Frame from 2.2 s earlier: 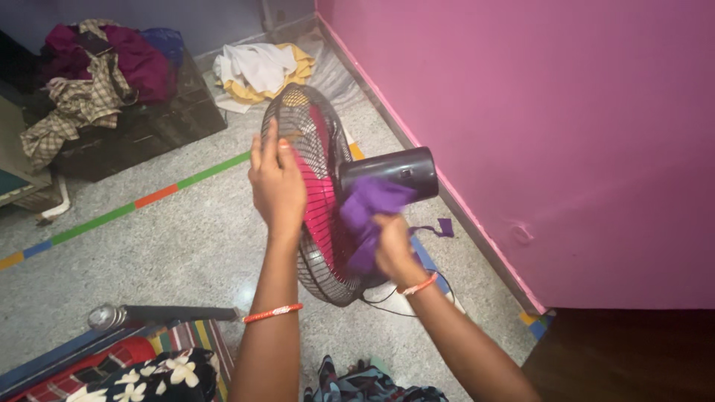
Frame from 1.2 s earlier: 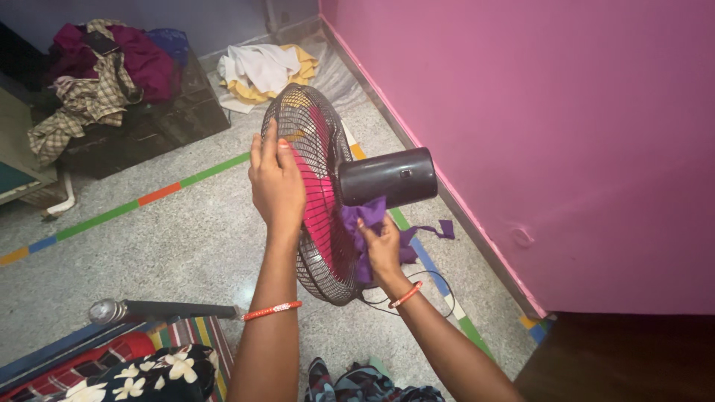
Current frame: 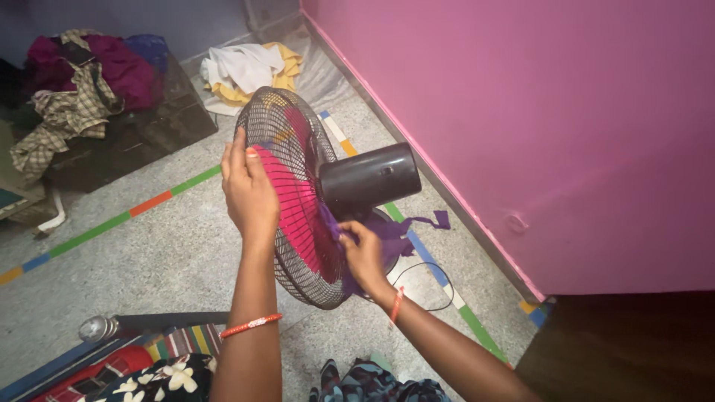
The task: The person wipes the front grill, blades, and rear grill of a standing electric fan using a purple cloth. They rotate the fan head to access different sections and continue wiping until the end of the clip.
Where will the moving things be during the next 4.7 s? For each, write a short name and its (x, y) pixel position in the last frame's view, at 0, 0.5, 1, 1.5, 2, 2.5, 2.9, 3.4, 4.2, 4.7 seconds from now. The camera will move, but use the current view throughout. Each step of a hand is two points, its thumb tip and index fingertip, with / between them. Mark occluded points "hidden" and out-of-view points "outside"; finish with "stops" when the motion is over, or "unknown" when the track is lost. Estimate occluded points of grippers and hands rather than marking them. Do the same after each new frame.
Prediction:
purple cloth: (378, 237) (383, 241) (379, 254) (373, 265) (364, 274) (357, 274) (358, 263) (366, 270) (361, 233) (361, 262)
right hand: (338, 232)/(333, 226) (336, 224)/(336, 216) (337, 256)/(337, 248) (329, 276)/(326, 261) (325, 284)/(318, 262) (310, 290)/(293, 283) (309, 278)/(291, 270) (347, 244)/(346, 236) (349, 236)/(351, 231) (345, 238)/(346, 230)

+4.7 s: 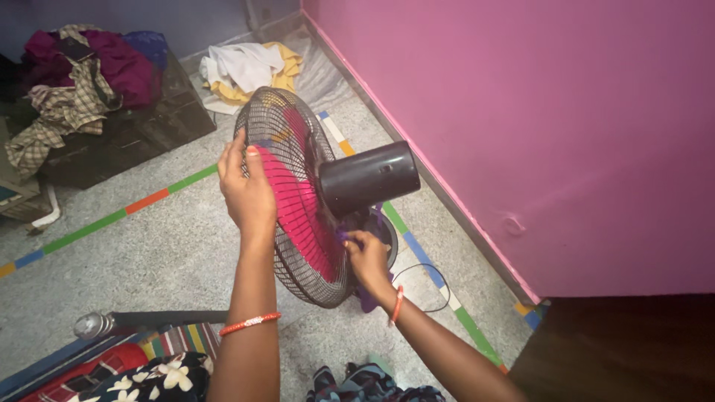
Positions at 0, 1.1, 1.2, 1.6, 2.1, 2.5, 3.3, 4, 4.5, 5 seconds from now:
black standing fan with pink blades: (317, 192) (319, 172) (322, 165) (331, 147) (319, 178) (318, 177) stops
purple cloth: (360, 262) (449, 236) (452, 232) (437, 227) (353, 145) (327, 159) (352, 116) (326, 162) (342, 147) (361, 180)
left hand: (251, 148)/(242, 131) (278, 120)/(259, 81) (275, 115)/(263, 78) (268, 107)/(252, 80) (358, 174)/(305, 212) (360, 180)/(311, 199) (357, 183)/(311, 198) (355, 184)/(309, 195) (344, 186)/(308, 196) (331, 189)/(308, 195)
right hand: (344, 239)/(346, 231) (516, 198)/(522, 183) (517, 189)/(525, 172) (464, 187)/(465, 177) (377, 149)/(371, 138) (345, 163)/(337, 158) (357, 120)/(359, 110) (338, 165)/(332, 159) (359, 153)/(354, 143) (379, 199)/(369, 197)

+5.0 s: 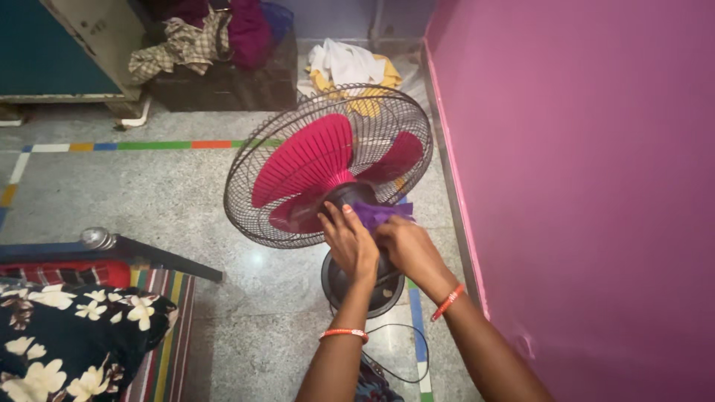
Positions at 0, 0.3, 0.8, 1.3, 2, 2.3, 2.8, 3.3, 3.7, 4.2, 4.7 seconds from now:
purple cloth: (378, 214) (347, 179) (325, 184) (377, 195) (385, 215) (395, 214) (434, 146) (372, 187) (427, 225) (415, 185) (432, 157)
left hand: (347, 209)/(325, 203) (346, 212)/(325, 205) (345, 212)/(326, 205) (342, 215)/(331, 207) (364, 213)/(360, 208) (370, 216)/(366, 211) (376, 216)/(348, 193) stops
right hand: (384, 240)/(377, 233) (362, 186)/(353, 171) (341, 203)/(327, 188) (337, 208)/(325, 196) (387, 216)/(384, 199) (393, 228)/(395, 211) (435, 125)/(474, 115) (377, 194)/(373, 178) (380, 198)/(385, 190) (419, 182)/(428, 176) (431, 148)/(437, 151)

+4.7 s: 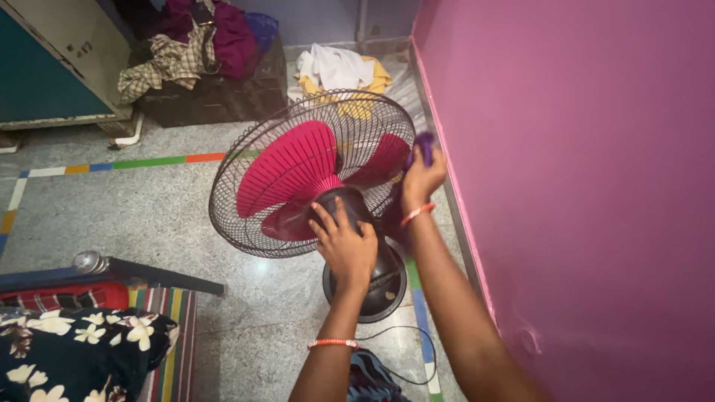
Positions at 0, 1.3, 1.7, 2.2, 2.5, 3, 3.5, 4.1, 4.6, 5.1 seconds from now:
purple cloth: (419, 156) (395, 206) (403, 207) (373, 170) (359, 143) (341, 189) (322, 170) (292, 142) (330, 192) (358, 199)
left hand: (359, 223)/(334, 198) (359, 225)/(335, 198) (357, 225)/(334, 198) (356, 223)/(331, 198) (356, 222)/(333, 196) (355, 222)/(331, 200) (357, 221)/(319, 200) (359, 217)/(317, 199) (331, 214)/(306, 203) (329, 212)/(319, 202)
right hand: (417, 148)/(423, 150) (404, 203)/(403, 194) (399, 198)/(400, 190) (367, 181)/(372, 166) (357, 157)/(355, 132) (353, 200)/(336, 190) (332, 190)/(316, 179) (308, 182)/(286, 161) (342, 214)/(322, 207) (356, 224)/(334, 208)

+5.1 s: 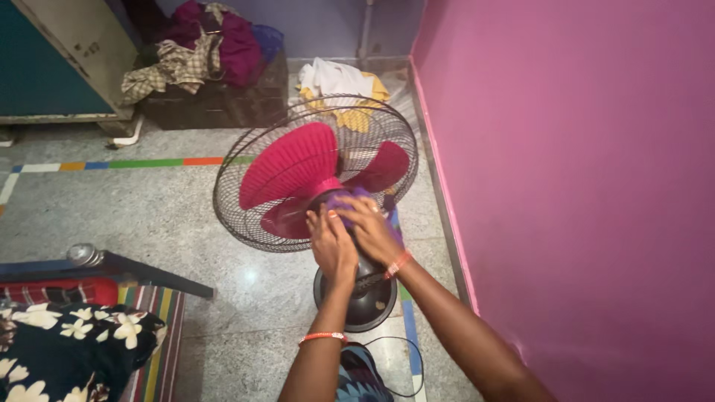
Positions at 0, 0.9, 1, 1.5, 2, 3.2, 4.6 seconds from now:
purple cloth: (360, 203) (395, 254) (392, 262) (372, 225) (397, 291) (331, 263) (313, 212)
left hand: (332, 214)/(321, 205) (339, 215)/(326, 204) (340, 215)/(327, 205) (339, 219)/(325, 204) (367, 289)/(344, 261) (337, 271)/(331, 256) (315, 224)/(316, 208)
right hand: (357, 227)/(336, 211) (390, 272)/(392, 251) (384, 290)/(387, 262) (374, 236)/(366, 223) (377, 303)/(357, 299) (345, 205)/(370, 190) (350, 197)/(376, 185)

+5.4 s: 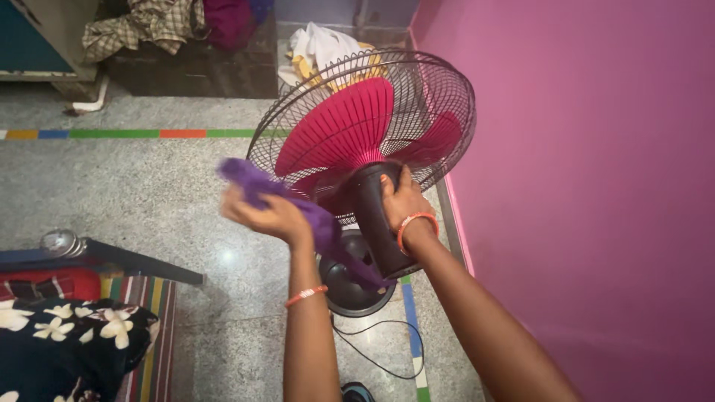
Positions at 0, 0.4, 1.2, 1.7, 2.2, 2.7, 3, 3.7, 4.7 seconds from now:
purple cloth: (296, 210) (328, 201) (294, 236) (300, 219) (325, 207) (303, 215) (260, 197) (251, 174) (273, 132)
left hand: (257, 192)/(239, 182) (342, 205)/(330, 200) (345, 206)/(334, 192) (327, 216)/(305, 209) (325, 211)/(316, 208) (323, 206)/(299, 207) (260, 182)/(240, 176) (267, 169)/(254, 149) (352, 159)/(343, 136)

